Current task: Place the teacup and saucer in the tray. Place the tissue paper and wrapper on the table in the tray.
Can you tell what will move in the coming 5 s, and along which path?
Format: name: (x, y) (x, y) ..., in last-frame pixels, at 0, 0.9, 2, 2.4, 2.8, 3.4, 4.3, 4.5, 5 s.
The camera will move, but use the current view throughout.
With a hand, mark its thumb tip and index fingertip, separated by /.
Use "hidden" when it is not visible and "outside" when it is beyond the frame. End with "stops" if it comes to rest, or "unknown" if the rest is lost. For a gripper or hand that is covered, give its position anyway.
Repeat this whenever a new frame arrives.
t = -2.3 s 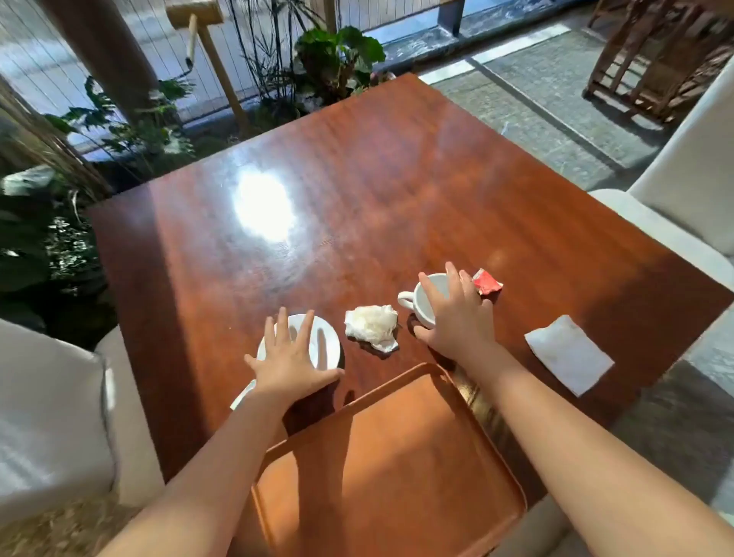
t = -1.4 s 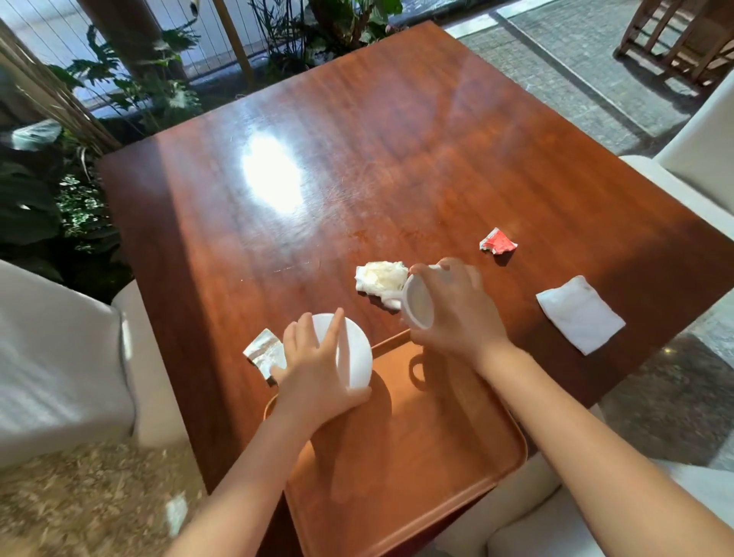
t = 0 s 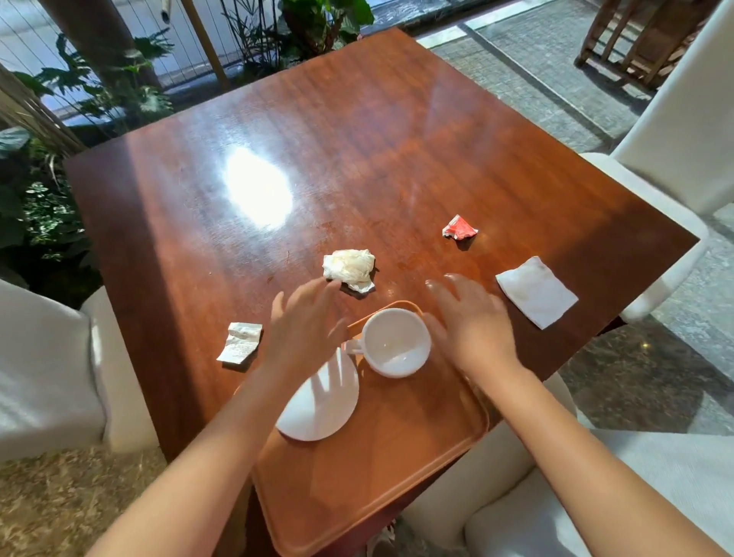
crumpled stained tissue: (350, 269) (349, 268) (392, 437) (391, 439) (374, 440) stops
flat white tissue: (537, 292) (516, 284) (424, 395) (424, 399) (437, 408) stops
red wrapper: (460, 229) (460, 229) (460, 229) (460, 229) (460, 229) (455, 227) (397, 329) (359, 432) (347, 458)
white paper wrapper: (240, 342) (240, 342) (240, 342) (240, 342) (240, 342) (250, 338) (279, 410) (306, 476) (299, 482)
left hand: (347, 311)/(339, 271) (346, 279)/(356, 253) (396, 462)/(391, 421) (393, 471)/(391, 431) (320, 383)/(319, 351) (244, 345)/(247, 316) (272, 405)/(286, 389) (296, 464)/(312, 446) (308, 495)/(301, 453)
right hand: (436, 315)/(440, 284) (523, 291)/(517, 285) (429, 414)/(433, 403) (438, 417)/(437, 412) (459, 309)/(456, 296) (457, 247)/(450, 231) (405, 343)/(394, 336) (366, 448)/(354, 438) (360, 490)/(347, 473)

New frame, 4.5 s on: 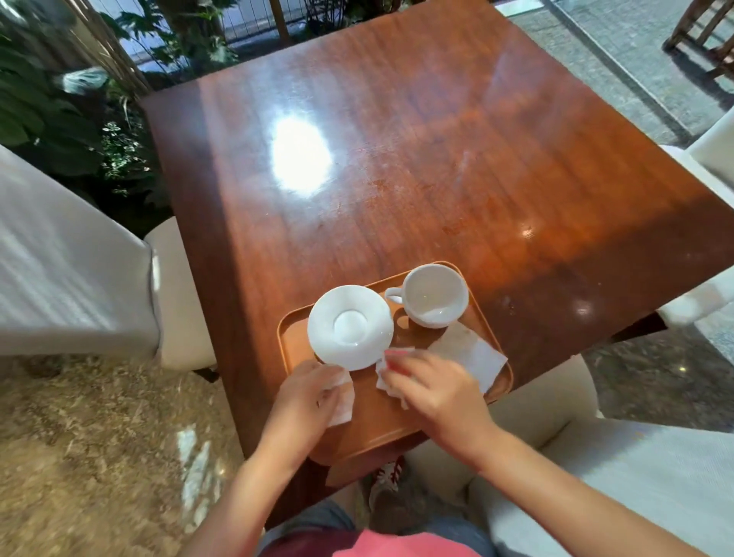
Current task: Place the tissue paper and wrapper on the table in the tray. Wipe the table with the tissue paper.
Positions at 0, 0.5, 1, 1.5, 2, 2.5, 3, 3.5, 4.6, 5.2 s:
orange tray: (392, 354) (392, 354) (391, 360) (361, 304) (352, 262) stops
white teacup: (435, 295) (435, 295) (435, 295) (401, 245) (390, 207) stops
white saucer: (350, 327) (350, 327) (350, 327) (324, 275) (318, 235) stops
crumpled stained tissue: (388, 381) (388, 381) (388, 381) (376, 320) (365, 277) stops
flat white tissue: (470, 356) (470, 356) (470, 356) (429, 305) (415, 263) (410, 254) (406, 261) (580, 290) (516, 345) (449, 416)
red wrapper: (393, 364) (377, 390) (379, 394) (347, 333) (337, 287) stops
white paper wrapper: (339, 397) (332, 403) (327, 402) (300, 339) (292, 292) stops
left hand: (333, 385)/(348, 372) (339, 413)/(337, 377) (359, 453)/(361, 453) (326, 379)/(325, 377) (315, 336)/(314, 332) (380, 358)/(387, 327) (399, 365)/(404, 329) stops
right hand: (399, 378)/(389, 368) (386, 417)/(376, 402) (442, 419)/(436, 422) (402, 358)/(397, 357) (389, 321)/(385, 322) (416, 286)/(406, 262) (418, 277)/(408, 264) (576, 307)/(574, 301) (507, 360)/(500, 336) (480, 444)/(446, 405)

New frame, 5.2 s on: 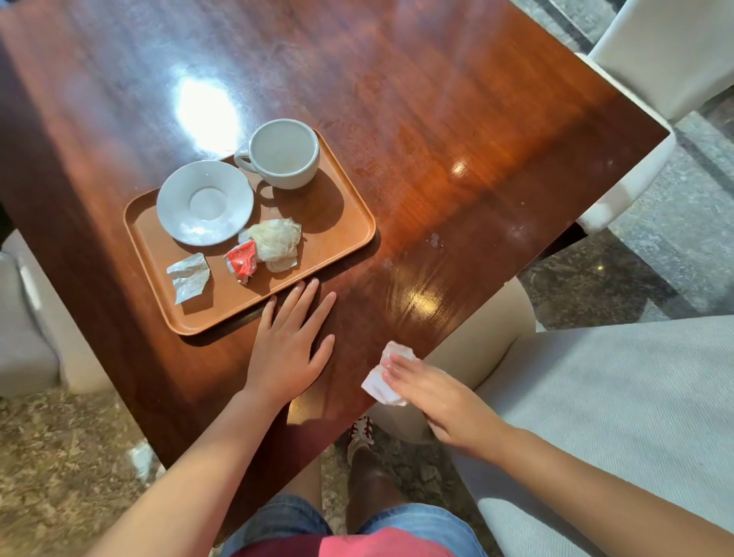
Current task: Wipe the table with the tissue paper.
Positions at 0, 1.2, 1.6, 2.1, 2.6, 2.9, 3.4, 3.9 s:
flat white tissue: (391, 374) (382, 319) (373, 354) (371, 387) (359, 277) (327, 200) (322, 215) (324, 220)
left hand: (332, 332)/(330, 290) (330, 333)/(330, 290) (330, 331)/(329, 290) (329, 332)/(329, 291) (321, 346)/(321, 303) (308, 365)/(307, 320) (308, 364)/(307, 320) (254, 325)/(253, 293)
right hand: (427, 393)/(388, 363) (380, 362)/(372, 319) (384, 367)/(368, 340) (392, 394)/(371, 389) (384, 296)/(365, 272) (345, 216)/(330, 206) (342, 239)/(341, 228) (341, 213)/(337, 197)

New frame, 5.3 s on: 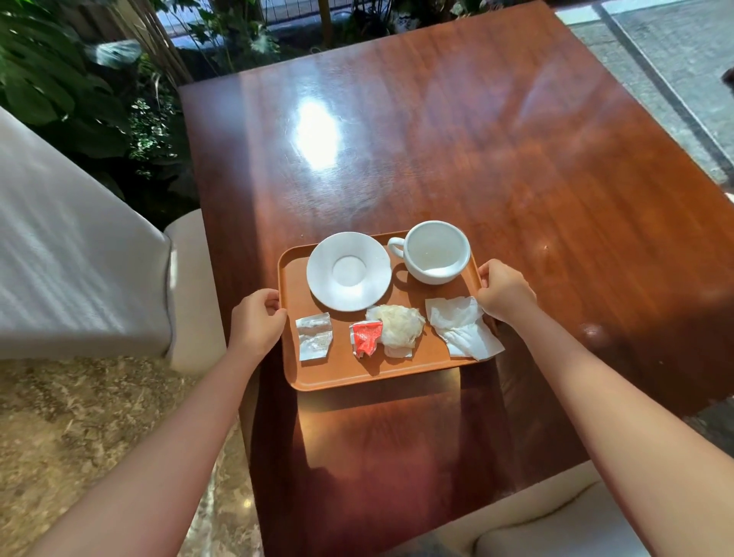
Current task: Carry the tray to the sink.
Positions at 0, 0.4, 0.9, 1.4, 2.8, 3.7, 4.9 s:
orange tray: (384, 308) (348, 332) (139, 493) outside outside outside outside
white teacup: (436, 251) (399, 253) (163, 373) outside outside hidden outside
white saucer: (349, 271) (296, 292) (38, 466) outside outside hidden outside
crumpled stained tissue: (398, 327) (366, 349) (179, 497) outside outside outside outside
flat white tissue: (463, 327) (443, 338) (278, 448) outside outside outside outside
red wrapper: (366, 336) (328, 366) (135, 532) outside outside outside outside
white paper wrapper: (314, 336) (262, 380) outside outside outside outside outside
left hand: (286, 304)/(280, 295) (215, 356)/(215, 339) outside outside unknown
right hand: (484, 286)/(480, 279) (453, 296)/(448, 284) (274, 387)/(269, 396) outside outside outside outside

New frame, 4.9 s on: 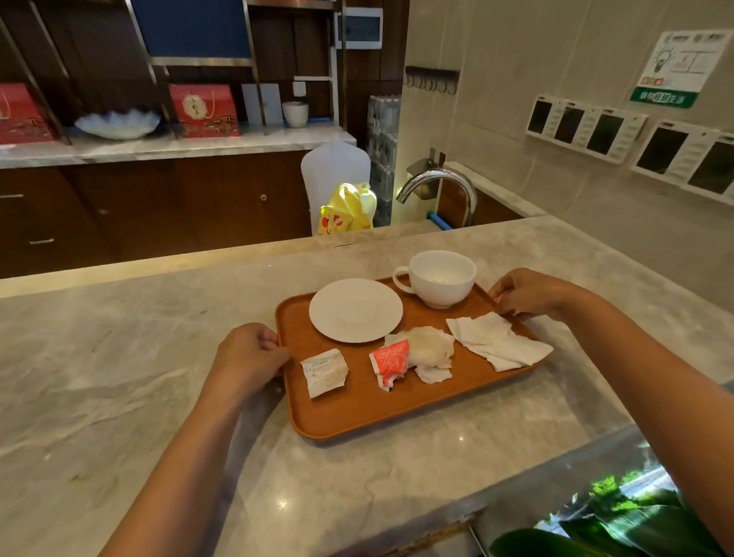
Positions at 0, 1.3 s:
orange tray: (401, 350) (406, 325)
white saucer: (356, 310) (367, 290)
crumpled stained tissue: (427, 350) (429, 328)
flat white tissue: (497, 341) (491, 322)
red wrapper: (390, 362) (397, 337)
white paper wrapper: (325, 372) (340, 343)
left hand: (279, 350)/(282, 348) (307, 319)/(302, 316)
right hand: (497, 309)/(489, 301) (489, 289)/(487, 286)

